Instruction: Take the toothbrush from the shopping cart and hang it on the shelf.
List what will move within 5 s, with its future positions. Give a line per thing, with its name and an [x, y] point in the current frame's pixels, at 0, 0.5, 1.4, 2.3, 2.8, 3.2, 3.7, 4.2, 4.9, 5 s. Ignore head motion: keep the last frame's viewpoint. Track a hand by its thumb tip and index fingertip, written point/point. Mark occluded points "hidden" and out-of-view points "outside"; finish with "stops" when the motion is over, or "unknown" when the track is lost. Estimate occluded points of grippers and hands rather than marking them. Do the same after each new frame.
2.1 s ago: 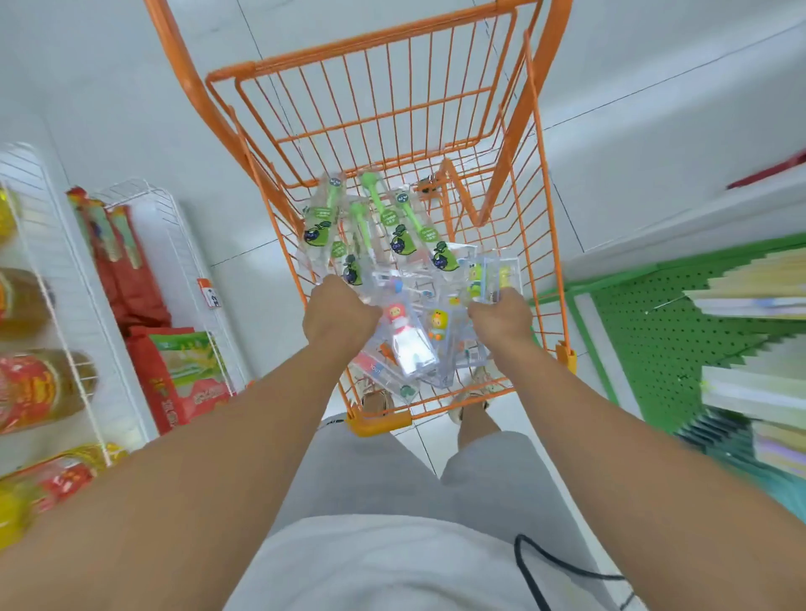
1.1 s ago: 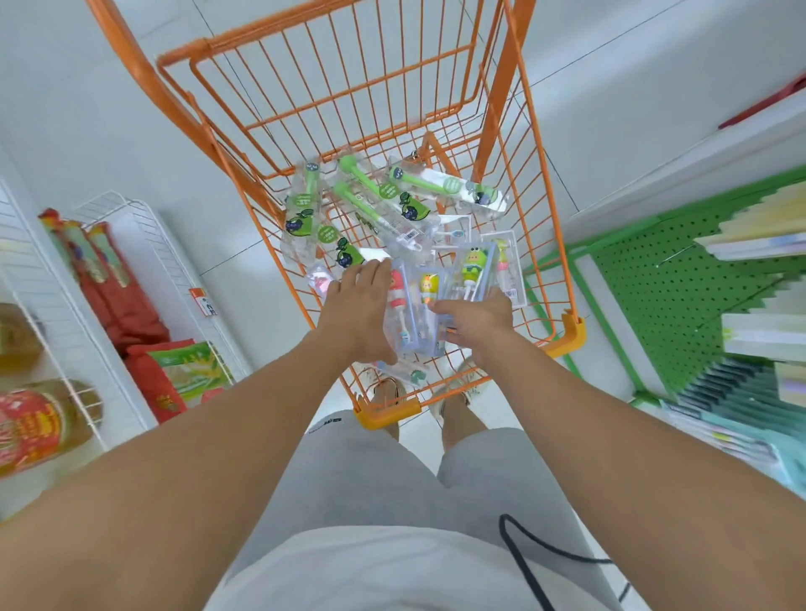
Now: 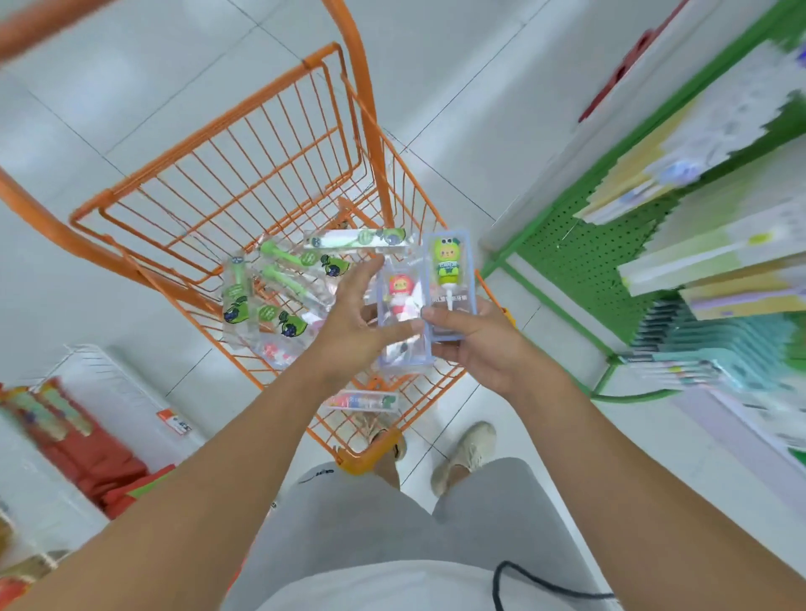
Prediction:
green frog toothbrush in blue case: [448, 282] [660, 376] [653, 368] [689, 329] [689, 329] [689, 329] [689, 329] hidden hidden hidden
red hooded character toothbrush in blue case: [402, 315] [575, 358] [597, 356] [619, 354] [639, 350] [635, 354] [642, 334] [671, 302] stops
left hand: [426, 328]/[388, 250] [588, 359]/[577, 336] [595, 346]/[612, 346] [625, 347]/[645, 346] [644, 345]/[658, 334] [642, 351]/[648, 333] [646, 327]/[650, 315] [653, 302]/[657, 295] [567, 328]/[573, 325] [530, 326]/[535, 330]
right hand: [420, 318]/[423, 305] [621, 365]/[615, 375] [631, 363]/[633, 355] [646, 353]/[626, 347] [649, 355]/[651, 344] [646, 358]/[648, 346] [651, 338]/[647, 334] [652, 318]/[668, 305] [553, 334]/[552, 321] [501, 326]/[503, 310]

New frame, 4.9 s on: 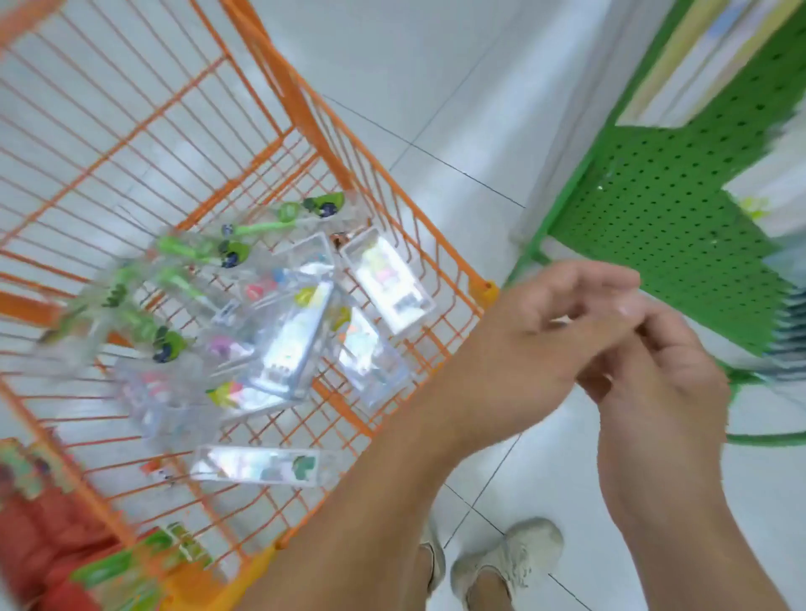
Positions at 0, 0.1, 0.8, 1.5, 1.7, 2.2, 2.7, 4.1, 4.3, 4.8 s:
yellow duck toothbrush in blue case: [366, 354] [366, 354] [340, 327] [436, 306] [495, 308] [668, 339] [783, 371] outside stops
pink dinosaur toothbrush in white case: [258, 465] [258, 465] [276, 414] [317, 332] [351, 345] [419, 266] [695, 351] [658, 292] [646, 290] [663, 243]
left hand: [616, 299]/[631, 293] [509, 294]/[527, 304] [258, 445]/[246, 393] [319, 380]/[324, 269] [331, 400]/[346, 288] [422, 162]/[434, 175] [739, 331]/[738, 312] [692, 279]/[692, 256] [664, 275]/[679, 259] [659, 260]/[673, 223]
right hand: [591, 321]/[584, 293] [463, 309]/[449, 268] [312, 380]/[354, 333] [317, 397]/[390, 309] [433, 352]/[456, 290] [702, 324]/[599, 320] [795, 368]/[795, 350] [693, 300]/[701, 286] [680, 295]/[682, 286] [684, 233]/[676, 246]

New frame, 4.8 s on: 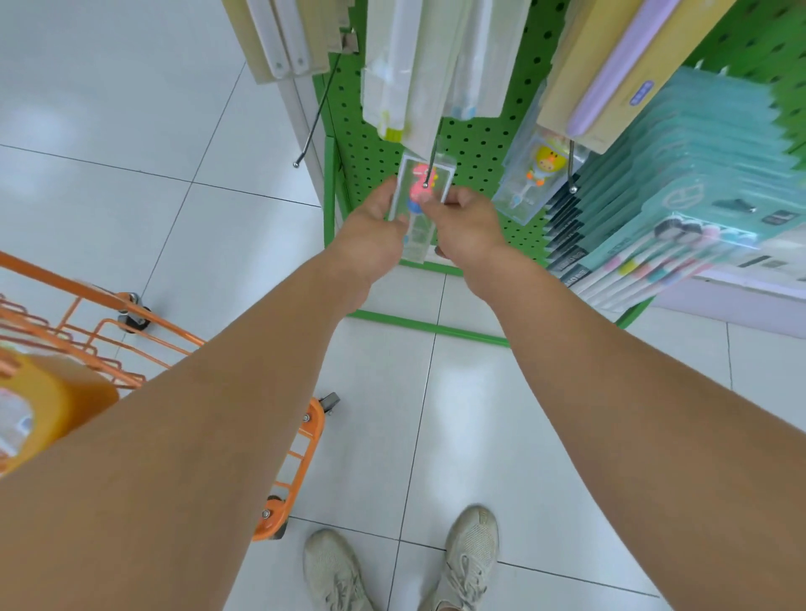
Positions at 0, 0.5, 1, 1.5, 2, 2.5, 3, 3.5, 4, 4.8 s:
pink dinosaur toothbrush in white case: [419, 203] [441, 129] stops
yellow dinosaur toothbrush in white case: hidden hidden hidden outside outside outside hidden hidden hidden [473, 332]
yellow dinosaur toothbrush in white case: outside outside outside outside outside outside outside hidden [470, 491] [392, 305]
left hand: [405, 222]/[406, 180] [381, 261]/[384, 239] outside outside outside outside unknown
right hand: [418, 186]/[425, 202] [435, 239]/[426, 258] outside outside/[24, 413] outside outside unknown

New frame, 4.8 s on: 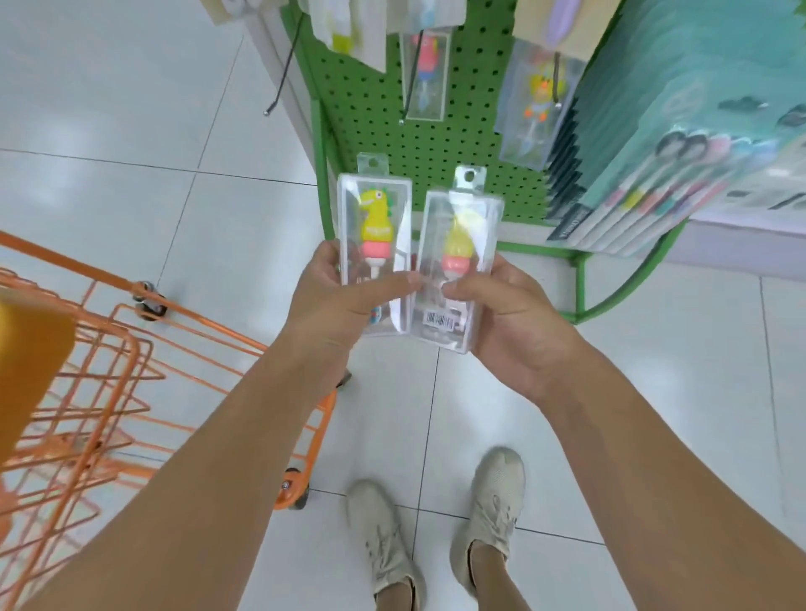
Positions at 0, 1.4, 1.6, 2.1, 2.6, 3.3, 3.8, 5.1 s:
yellow dinosaur toothbrush in white case: [456, 270] [396, 183] [413, 125] [413, 92] [413, 92] hidden hidden hidden
yellow dinosaur toothbrush in white case: [375, 254] [348, 243] [365, 244] [398, 218] [404, 205] [415, 116] stops
left hand: [422, 283]/[382, 255] [375, 227]/[366, 211] [372, 208]/[375, 203] [389, 193]/[393, 164] [392, 182]/[392, 158] [348, 198]/[358, 189] outside outside
right hand: [438, 299]/[434, 266] [397, 169]/[412, 162] [418, 101]/[423, 148] [406, 222]/[405, 195] [413, 204]/[414, 180] [425, 136]/[422, 177] outside outside

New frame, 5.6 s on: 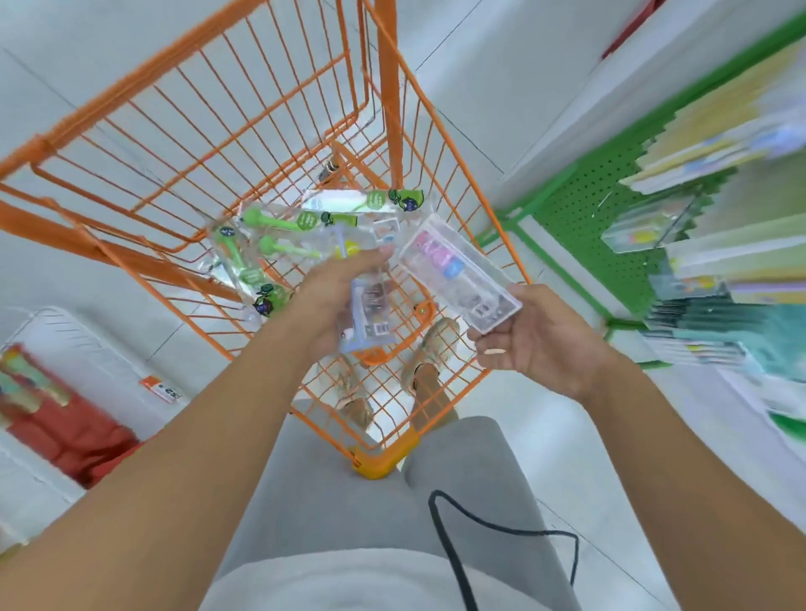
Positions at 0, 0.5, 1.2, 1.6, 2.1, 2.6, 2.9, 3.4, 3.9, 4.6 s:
purple dinosaur toothbrush in white case: [457, 273] [565, 332] [604, 320] [608, 291] [628, 251] stops
yellow duck toothbrush in blue case: [360, 290] [522, 290] [572, 317] [584, 300] [581, 301] [603, 313] [652, 324] [657, 326] [662, 322] [684, 286]
left hand: [389, 252]/[391, 264] [576, 296]/[558, 262] [603, 315]/[584, 297] [614, 306]/[604, 284] [618, 304]/[601, 287] [623, 327]/[627, 302] [643, 321]/[662, 307] [655, 324]/[666, 307] [665, 317]/[672, 301] [668, 328]/[676, 321]
right hand: [497, 291]/[466, 307] [609, 346]/[546, 336] [600, 316]/[605, 316] [602, 290]/[610, 281] [632, 245]/[628, 257] [621, 313]/[619, 304] [674, 326]/[677, 312] [682, 325]/[688, 311] [690, 318]/[689, 308] [659, 338]/[661, 330]

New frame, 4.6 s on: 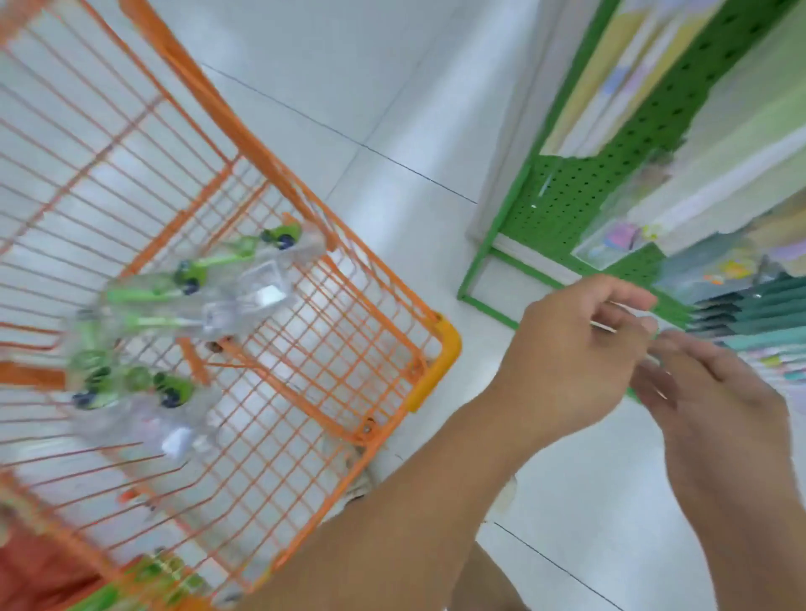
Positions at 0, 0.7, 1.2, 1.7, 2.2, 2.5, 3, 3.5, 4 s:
red hooded character toothbrush in blue case: [164, 432] [130, 450] [176, 412] [112, 344] [173, 305] [468, 403] [560, 373] [558, 335] [561, 332]
pink dinosaur toothbrush in white case: [252, 295] [223, 309] [266, 356] [224, 305] [304, 368] [623, 441] [609, 365] [592, 301] [589, 306]
left hand: [644, 326]/[655, 312] [111, 453]/[121, 376] [160, 402]/[180, 377] [96, 311]/[143, 308] [181, 285]/[188, 276] [478, 459]/[482, 381] [554, 410]/[557, 369] [549, 360]/[560, 341] [555, 356]/[566, 327]
right hand: [657, 348]/[658, 334] [239, 338]/[227, 252] [271, 412]/[306, 377] [199, 370]/[223, 337] [216, 458]/[233, 361] [589, 438]/[546, 392] [604, 367]/[614, 351] [589, 301]/[598, 283] [583, 306]/[590, 288]

